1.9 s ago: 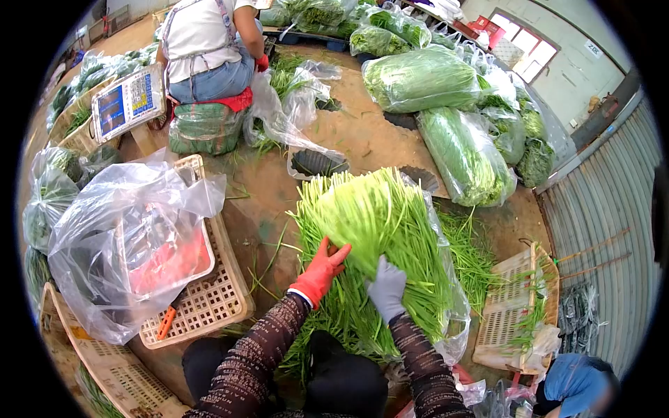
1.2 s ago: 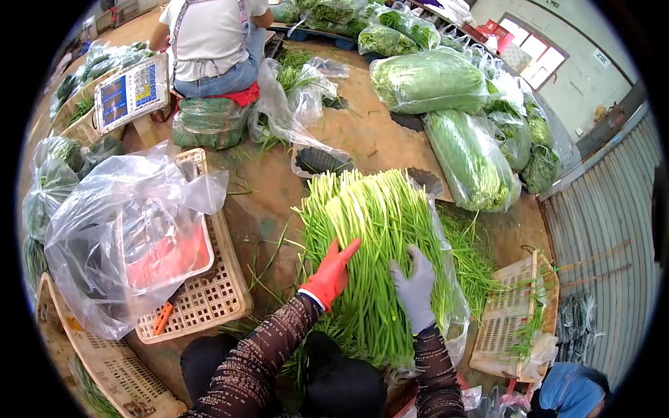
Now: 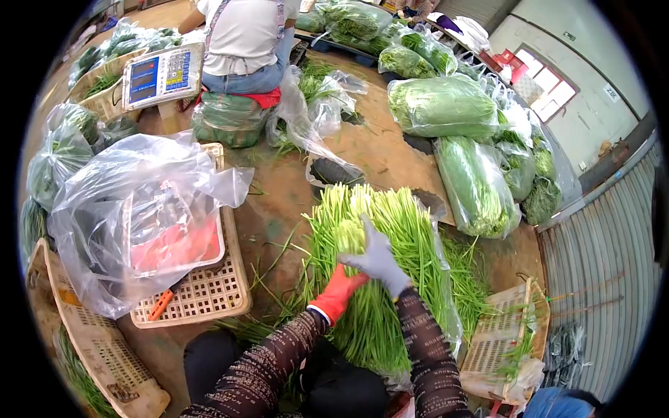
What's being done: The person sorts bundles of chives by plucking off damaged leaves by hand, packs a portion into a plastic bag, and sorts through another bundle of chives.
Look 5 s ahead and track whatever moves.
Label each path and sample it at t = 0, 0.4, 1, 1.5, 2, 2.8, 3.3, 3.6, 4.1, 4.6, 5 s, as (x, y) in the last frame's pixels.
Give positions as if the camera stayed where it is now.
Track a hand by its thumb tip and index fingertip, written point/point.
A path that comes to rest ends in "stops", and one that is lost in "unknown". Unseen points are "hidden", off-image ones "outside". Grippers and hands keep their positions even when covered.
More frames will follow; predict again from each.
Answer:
bunch of green chives: (361, 274) (403, 303) (518, 306) (386, 319) (386, 329) (388, 328) (373, 315) (376, 313) (372, 329) (373, 314) (370, 311)
left hand: (366, 280)/(358, 258) (414, 304)/(407, 271) (392, 280)/(409, 266) (345, 337)/(377, 354) (342, 350)/(373, 362) (344, 385)/(359, 379) (327, 366)/(347, 365) (351, 387)/(354, 363) (331, 365)/(343, 362) (342, 373)/(354, 365) (347, 382)/(355, 373)
right hand: (340, 261)/(366, 220) (403, 263)/(416, 232) (578, 302)/(599, 284) (341, 367)/(351, 359) (407, 380)/(411, 370) (389, 385)/(395, 376) (365, 375)/(368, 366) (356, 368)/(365, 359) (377, 368)/(364, 359) (341, 364)/(378, 358) (339, 380)/(373, 360)

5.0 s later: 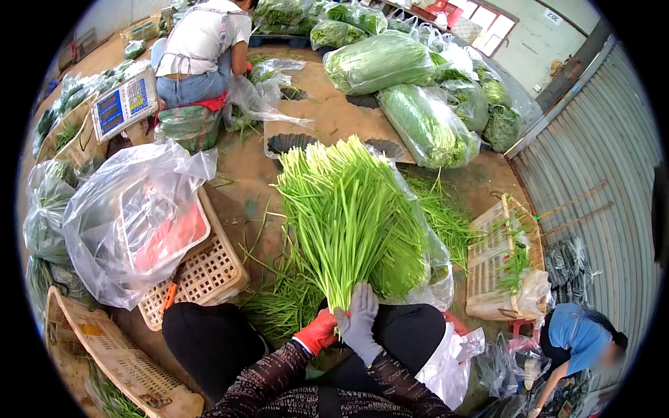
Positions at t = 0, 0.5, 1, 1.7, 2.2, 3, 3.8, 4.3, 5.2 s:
bunch of green chives: (343, 240) (345, 247) (319, 230) (325, 235) (323, 241) (330, 243) (335, 238) (348, 247) (373, 275)
left hand: (345, 315)/(352, 307) (334, 331)/(353, 315) (323, 323)/(332, 305) (326, 330)/(333, 312) (321, 322)/(325, 310) (324, 326)/(328, 310) (335, 324)/(331, 305) (335, 328)/(340, 313) (351, 355)/(356, 338)
right hand: (334, 310)/(359, 283) (388, 280)/(389, 269) (422, 221)/(420, 209) (395, 225)/(390, 227) (399, 239)/(406, 233) (395, 235)/(395, 234) (370, 260)/(379, 262) (459, 224)/(460, 212) (463, 204)/(457, 217)

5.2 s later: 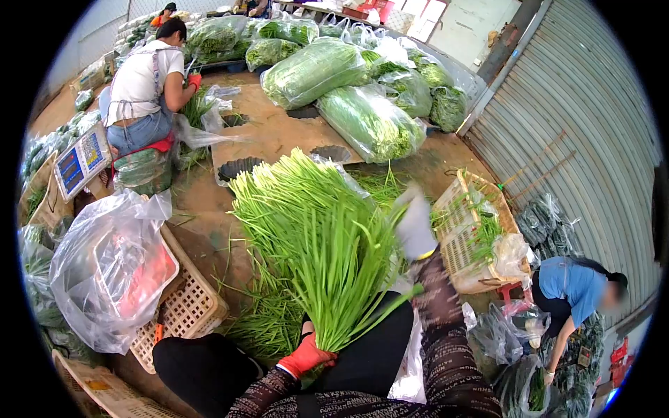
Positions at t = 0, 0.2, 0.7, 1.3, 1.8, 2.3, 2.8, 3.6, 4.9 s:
left hand: (335, 357)/(337, 340) (331, 356)/(334, 344) (322, 353)/(330, 336) (328, 353)/(333, 339) (328, 353)/(331, 342) (331, 359)/(332, 345) (329, 356)/(331, 346) stops
right hand: (404, 189)/(401, 203) (423, 145)/(413, 155) (389, 209)/(394, 193) (375, 248)/(388, 248) (382, 235)/(394, 238) (413, 164)/(411, 172) (383, 219)/(391, 223) (405, 237)/(402, 232) (396, 230)/(393, 226)

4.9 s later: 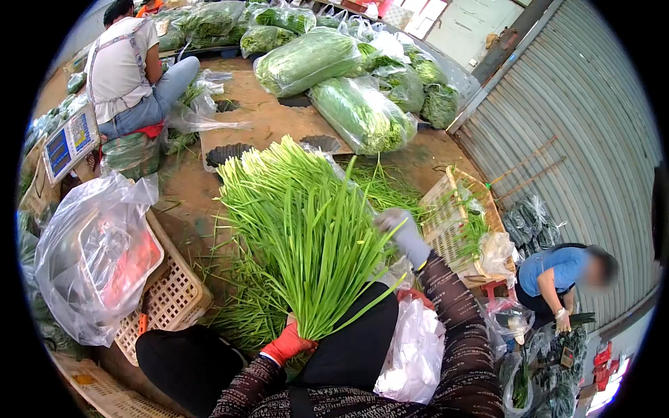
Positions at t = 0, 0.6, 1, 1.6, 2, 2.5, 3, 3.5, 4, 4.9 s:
left hand: (315, 345)/(317, 331) (316, 346)/(318, 325) (316, 346)/(319, 327) (317, 346)/(319, 325) (317, 345)/(318, 325) (317, 345)/(319, 328) (318, 339)/(314, 316) (317, 337)/(313, 314) (317, 334)/(314, 313) (310, 329)/(311, 313)
right hand: (386, 221)/(383, 217) (364, 235)/(368, 236) (387, 198)/(387, 205) (361, 247)/(350, 246) (356, 256)/(358, 253) (380, 313)/(388, 297) (352, 256)/(358, 255) (350, 256)/(351, 253) (351, 289)/(349, 283) (325, 247)/(327, 246)

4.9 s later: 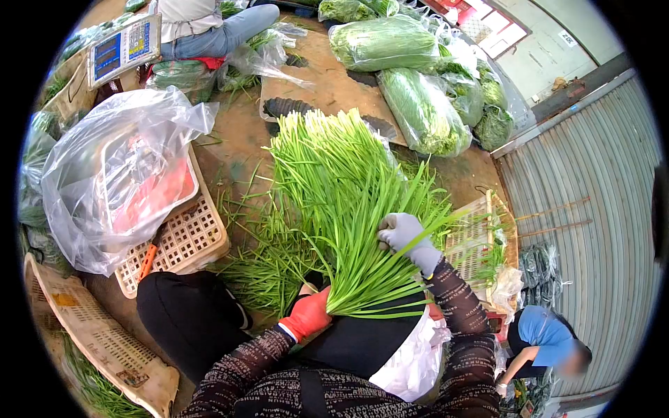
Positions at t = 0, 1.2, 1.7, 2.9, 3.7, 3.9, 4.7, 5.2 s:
bunch of green chives: (368, 256) (378, 256) (386, 259) (377, 256) (378, 257) (379, 258) (349, 242) (348, 241)
left hand: (333, 307)/(340, 291) (327, 304)/(334, 285) (323, 304)/(336, 277) (328, 306)/(335, 284) (329, 305)/(336, 283) (329, 306)/(336, 283) (339, 311)/(344, 301) (336, 314)/(345, 308)
right hand: (379, 231)/(380, 231) (418, 177)/(414, 169) (407, 206)/(409, 203) (409, 246)/(419, 246) (415, 279)/(428, 271) (404, 284)/(417, 273) (385, 286)/(381, 284) (353, 277)/(332, 273)

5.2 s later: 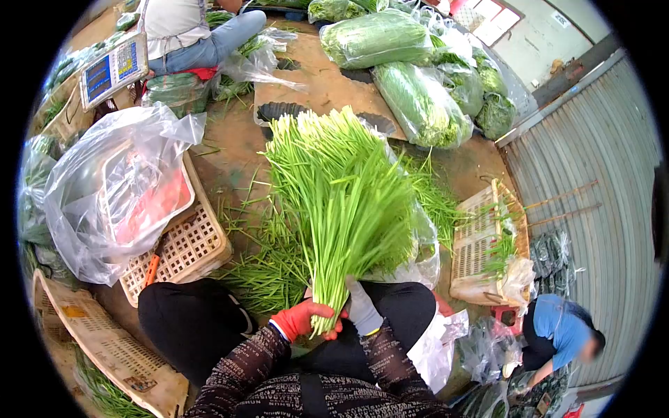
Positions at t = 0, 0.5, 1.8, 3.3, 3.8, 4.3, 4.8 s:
bunch of green chives: (343, 240) (333, 232) (329, 231) (350, 226) (340, 237) (358, 245) (370, 238)
left hand: (332, 315)/(343, 309) (327, 291)/(327, 281) (321, 293)/(328, 291) (336, 320)/(341, 299) (336, 307)/(338, 293) (342, 315)/(346, 308) (336, 309)/(343, 302)
right hand: (351, 277)/(330, 274) (323, 275)/(334, 266) (335, 279)/(337, 274) (343, 280)/(356, 265) (349, 275)/(350, 270) (356, 278)/(357, 272) (345, 274)/(372, 272)

